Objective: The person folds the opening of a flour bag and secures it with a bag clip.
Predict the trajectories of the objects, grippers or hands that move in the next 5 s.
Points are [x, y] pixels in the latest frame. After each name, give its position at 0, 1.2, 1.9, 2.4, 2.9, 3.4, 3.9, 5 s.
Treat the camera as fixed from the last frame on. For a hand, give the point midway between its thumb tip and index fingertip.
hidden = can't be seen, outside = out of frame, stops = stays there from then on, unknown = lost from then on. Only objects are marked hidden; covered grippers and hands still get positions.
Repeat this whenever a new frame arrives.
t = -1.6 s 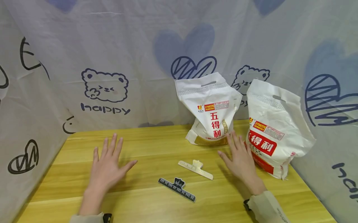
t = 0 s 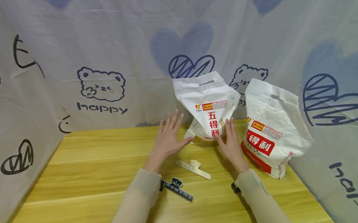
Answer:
white flour bag with gold base: [207, 110] [207, 109] [193, 109] [176, 109] [154, 110] [133, 112] [122, 114] [124, 115]
left hand: [186, 124] [202, 121] [189, 122] [172, 122] [151, 125] [131, 127] [120, 129] [116, 125]
right hand: [218, 126] [218, 125] [204, 126] [188, 128] [169, 130] [149, 133] [139, 135] [151, 127]

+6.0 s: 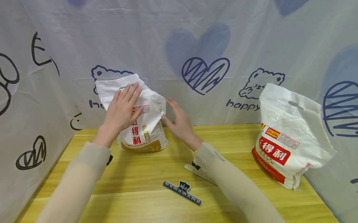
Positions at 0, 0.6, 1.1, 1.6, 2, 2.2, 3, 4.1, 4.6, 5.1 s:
left hand: [143, 98] [145, 91] [144, 89] [143, 89] [136, 85] [134, 87] [130, 95] [130, 98] [137, 96] [136, 99]
right hand: [164, 108] [161, 101] [159, 101] [159, 101] [159, 103] [159, 103] [160, 108] [154, 109] stops

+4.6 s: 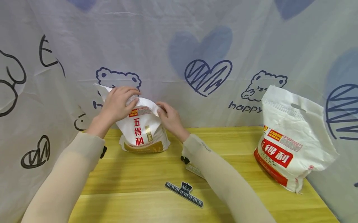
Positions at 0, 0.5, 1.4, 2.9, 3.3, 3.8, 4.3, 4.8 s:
left hand: [140, 98] [139, 100] [137, 101] stops
right hand: [157, 107] [158, 108] [160, 110] [170, 136] [172, 152] [177, 170] [180, 180] [180, 182]

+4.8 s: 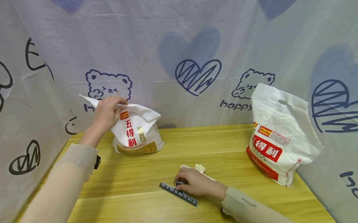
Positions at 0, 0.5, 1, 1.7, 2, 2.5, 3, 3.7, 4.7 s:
black piano-pattern bag clip: [179, 193] [179, 190] [179, 181] [179, 165] [180, 155] [184, 142] [182, 135] [172, 126] [158, 112]
right hand: [174, 182] [176, 179] [177, 171] [181, 155] [185, 149] [188, 139] [186, 132] [177, 123] [163, 110]

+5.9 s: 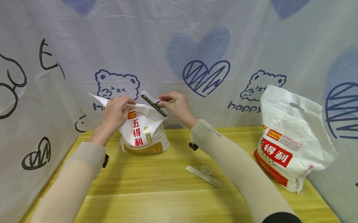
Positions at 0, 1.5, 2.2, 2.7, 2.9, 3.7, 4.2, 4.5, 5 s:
black piano-pattern bag clip: [154, 105] [148, 110] stops
left hand: [136, 105] [131, 99] [129, 97] [130, 96] [132, 98] [156, 114] [174, 121] [186, 122] [208, 126]
right hand: [159, 102] [149, 106] [149, 101] [159, 100] [167, 103] [198, 115] [221, 122] [241, 124] [276, 136]

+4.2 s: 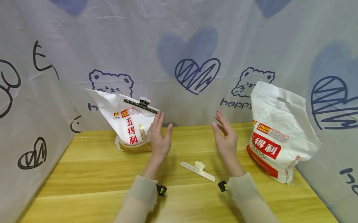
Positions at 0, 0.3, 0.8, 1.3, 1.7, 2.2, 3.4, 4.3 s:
white flour bag with red base: [281, 133] [281, 133] [281, 133] [281, 133] [281, 130] [281, 129] [260, 124] [216, 116]
left hand: [167, 118] [179, 119] [200, 122] [222, 124] [236, 126] [247, 125] [238, 130] [203, 125]
right hand: [212, 118] [232, 120] [264, 130] [293, 142] [292, 143] [296, 145] [280, 135] [238, 118]

